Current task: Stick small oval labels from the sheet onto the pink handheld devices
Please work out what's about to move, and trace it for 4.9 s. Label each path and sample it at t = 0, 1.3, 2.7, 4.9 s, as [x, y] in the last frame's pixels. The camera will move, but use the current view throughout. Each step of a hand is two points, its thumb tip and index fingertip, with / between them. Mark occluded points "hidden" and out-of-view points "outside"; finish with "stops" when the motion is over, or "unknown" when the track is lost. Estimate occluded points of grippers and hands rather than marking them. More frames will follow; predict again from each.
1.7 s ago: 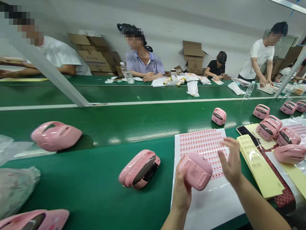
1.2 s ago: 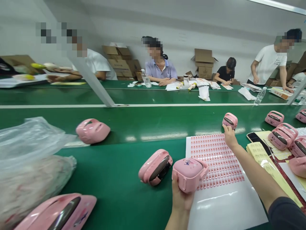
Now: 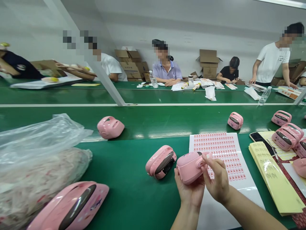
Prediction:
pink handheld device: [191, 167] [198, 174] [199, 177] [224, 122]
pink handheld device: [111, 128] [111, 128] [111, 128] [224, 180]
left hand: [180, 166]/[191, 154] [197, 193]/[187, 163] [203, 194]/[200, 171] unknown
right hand: [204, 169]/[208, 161] [203, 155]/[205, 138] [209, 167]/[207, 155] [225, 162]/[230, 152]

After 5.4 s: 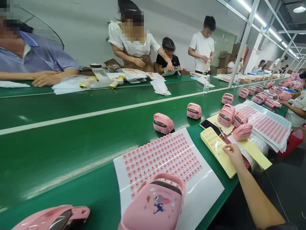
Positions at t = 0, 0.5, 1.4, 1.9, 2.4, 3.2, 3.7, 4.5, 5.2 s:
pink handheld device: [157, 209] [155, 206] [150, 207] [147, 207] outside outside outside outside outside
right hand: [221, 148]/[222, 150] [223, 149]/[225, 151] [158, 196]/[164, 194] [160, 194]/[161, 196] [173, 138]/[167, 133] [100, 228]/[119, 188] outside/[111, 197] [113, 222]/[117, 186] [164, 143]/[162, 130]

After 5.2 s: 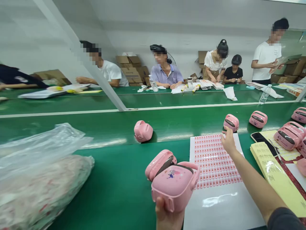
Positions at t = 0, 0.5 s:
pink handheld device: [175, 186] [187, 186]
left hand: [156, 196]/[163, 173] [195, 199]/[175, 171]
right hand: [219, 136]/[220, 126] [211, 140]/[213, 130]

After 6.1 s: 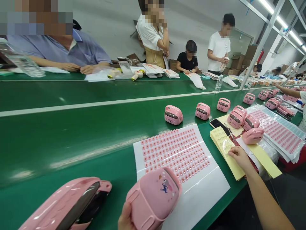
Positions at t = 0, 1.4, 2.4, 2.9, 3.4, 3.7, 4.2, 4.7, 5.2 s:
pink handheld device: [153, 198] [157, 193] [158, 185] [148, 180] [148, 184] [148, 187] [147, 188] [136, 189] [131, 195]
left hand: [128, 194]/[142, 182] [140, 188]/[137, 180] [155, 183]/[138, 179] [123, 187]/[130, 174] unknown
right hand: [228, 152]/[230, 154] [160, 188]/[166, 187] [174, 176]/[169, 183] [218, 167]/[224, 143] [230, 161]/[235, 141] [224, 162]/[226, 138] [215, 147]/[218, 129] [176, 131]/[170, 123] [147, 180]/[159, 155]

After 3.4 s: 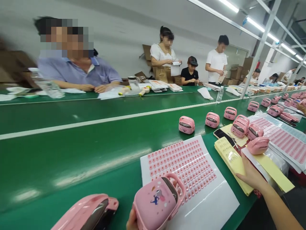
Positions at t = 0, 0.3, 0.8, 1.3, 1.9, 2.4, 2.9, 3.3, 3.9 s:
pink handheld device: [156, 200] [156, 203] [155, 204] [146, 204] [143, 209] [143, 210] [140, 213] [140, 217] outside
right hand: [238, 172]/[241, 150] [231, 173]/[232, 148] [221, 158]/[223, 139] [182, 143]/[176, 135] [157, 193]/[169, 167] [163, 189]/[170, 172] [170, 197]/[165, 187] [169, 172]/[174, 150] [170, 152]/[170, 139]

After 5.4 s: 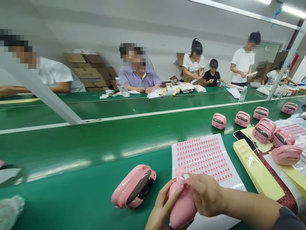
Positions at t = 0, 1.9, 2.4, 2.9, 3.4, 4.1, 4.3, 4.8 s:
pink handheld device: [182, 201] [190, 124] [194, 123] stops
yellow label sheet: [257, 167] [257, 167] [257, 167] [257, 167] [255, 161] [264, 162] [268, 160] [244, 163]
left hand: [182, 222]/[176, 190] [186, 172]/[190, 170] unknown
right hand: [191, 195]/[187, 182] [190, 120]/[194, 114] [198, 124]/[203, 117] [250, 175]/[259, 154] [257, 172]/[262, 153] [266, 178]/[264, 153] [288, 188]/[278, 159] [264, 169]/[259, 150]

